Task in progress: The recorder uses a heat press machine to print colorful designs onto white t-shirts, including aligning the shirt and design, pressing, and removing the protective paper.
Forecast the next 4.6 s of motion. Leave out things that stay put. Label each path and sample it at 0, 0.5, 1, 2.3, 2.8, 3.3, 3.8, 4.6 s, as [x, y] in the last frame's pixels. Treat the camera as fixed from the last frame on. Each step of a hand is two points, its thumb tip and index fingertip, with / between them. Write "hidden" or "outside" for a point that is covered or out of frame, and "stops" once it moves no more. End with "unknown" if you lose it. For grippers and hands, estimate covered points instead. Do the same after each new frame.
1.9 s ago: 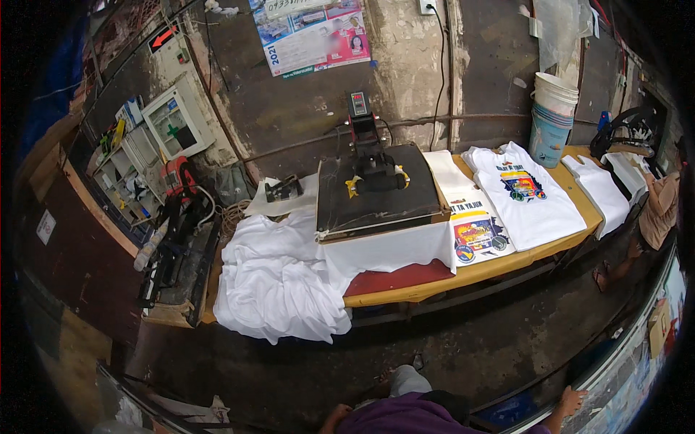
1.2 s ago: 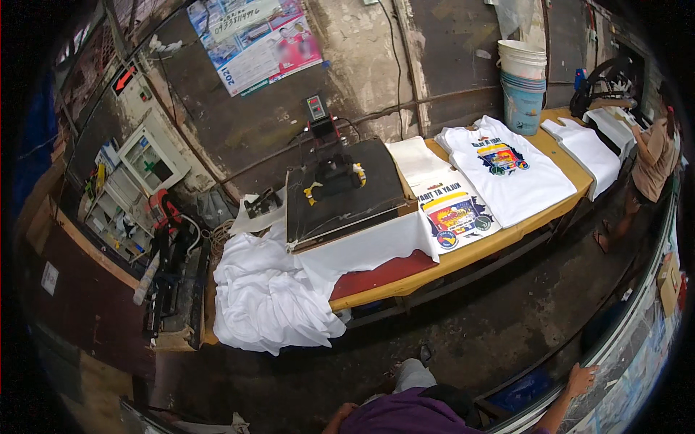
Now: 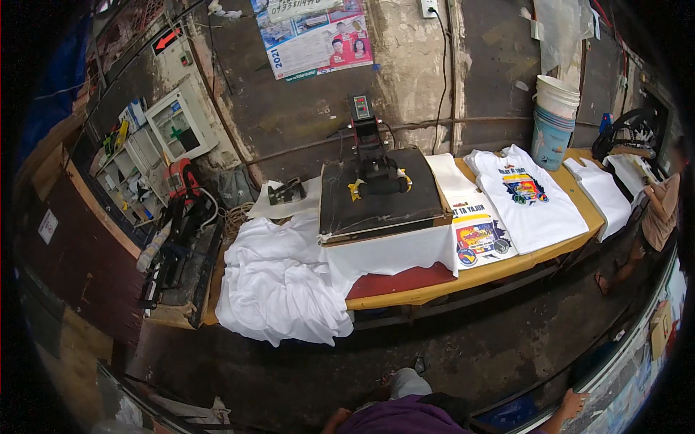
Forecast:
right hand: [574, 391]/[591, 393] [572, 391]/[591, 391] [571, 393]/[589, 393] [573, 392]/[590, 393] [573, 393]/[590, 393] [573, 392]/[590, 393] [571, 392]/[589, 393] [536, 378]/[546, 369]

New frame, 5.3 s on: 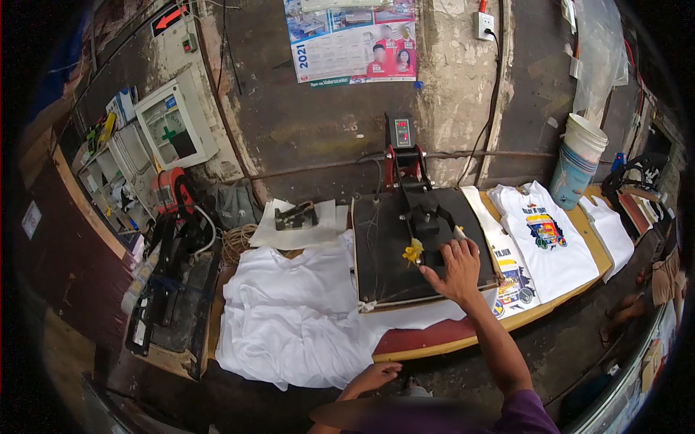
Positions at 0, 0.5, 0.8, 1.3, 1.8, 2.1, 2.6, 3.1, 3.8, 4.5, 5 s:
heat press lid with black lever handle: [421, 244] [414, 240] [411, 244] [411, 232] [419, 219] [417, 212] stops
white protective paper sheet: hidden hidden hidden hidden [424, 274] [420, 273] [422, 283] [565, 253] [499, 198] [465, 214] [469, 211]
left hand: [394, 375]/[400, 367] [456, 273]/[453, 237] [461, 282]/[448, 250] [473, 239]/[458, 206] [284, 237]/[284, 229] [386, 302]/[385, 285] [433, 352]/[435, 347] [464, 361]/[466, 356] [497, 342]/[496, 337] [486, 347]/[483, 345] [324, 349]/[321, 344]
right hand: [426, 267]/[444, 250] [427, 273]/[427, 259] [427, 281]/[426, 272] [439, 243]/[444, 240] [409, 66]/[405, 39] [432, 96]/[427, 70] [467, 305]/[456, 313] [604, 229]/[603, 233] [507, 217]/[508, 216] [463, 240]/[465, 242] [472, 277]/[464, 284]

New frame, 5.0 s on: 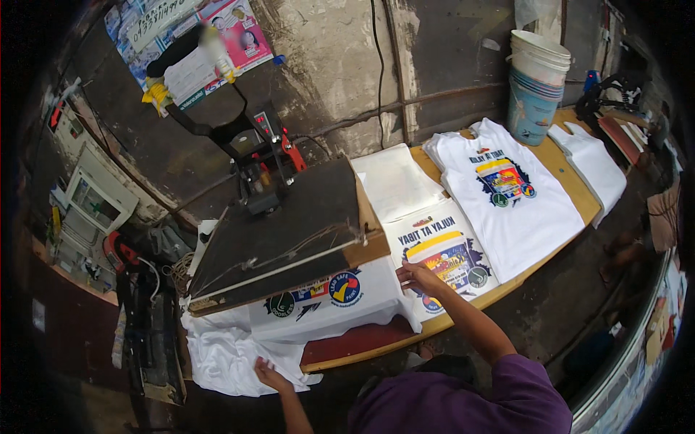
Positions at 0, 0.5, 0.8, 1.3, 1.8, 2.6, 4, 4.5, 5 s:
white t-shirt with colorful print: [320, 298] [317, 309] [357, 309] [596, 291] [600, 219] [559, 148] [522, 194] [509, 201] [509, 201]
left hand: [259, 364]/[259, 358] [245, 344]/[250, 335] [224, 356]/[226, 340] [414, 313]/[422, 287] [459, 241]/[431, 215] [507, 189]/[484, 168] [484, 280]/[480, 263] [483, 320]/[473, 305] [460, 407]/[446, 403]
right hand: [402, 265]/[395, 273] [420, 288]/[415, 285] [478, 267]/[467, 261] [652, 244]/[648, 240] [643, 197]/[644, 189] [596, 144]/[591, 129] [574, 222]/[568, 209] [554, 231]/[549, 219] [499, 293]/[491, 266]

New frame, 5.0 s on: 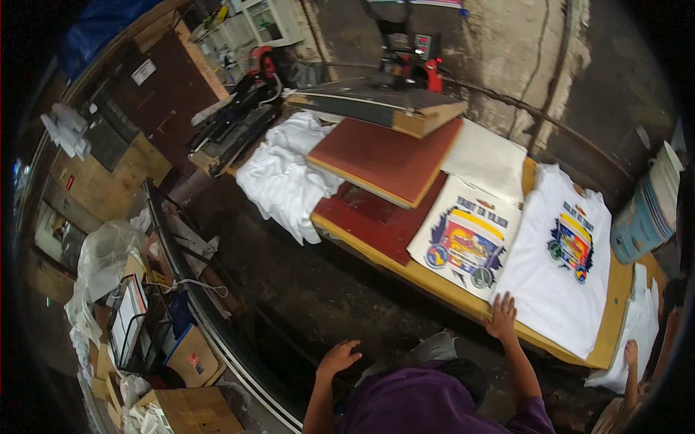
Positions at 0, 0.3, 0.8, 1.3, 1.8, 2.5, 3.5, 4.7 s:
plain white t-shirt: [285, 184] [285, 184] [285, 184] [285, 184] [292, 181] [287, 210] [303, 268] [302, 193]
left hand: [360, 354]/[358, 341] [352, 330]/[351, 318] [315, 263]/[318, 255] [291, 171]/[287, 162] [306, 177]/[308, 181] [265, 204]/[271, 206] [298, 245]/[303, 242] [316, 158]/[314, 163]
right hand: [481, 321]/[498, 295] [483, 331]/[505, 297] [503, 325]/[507, 301] [397, 343]/[407, 331] [349, 327]/[356, 326] [312, 204]/[315, 207] [311, 269]/[324, 276] [428, 209]/[440, 212]

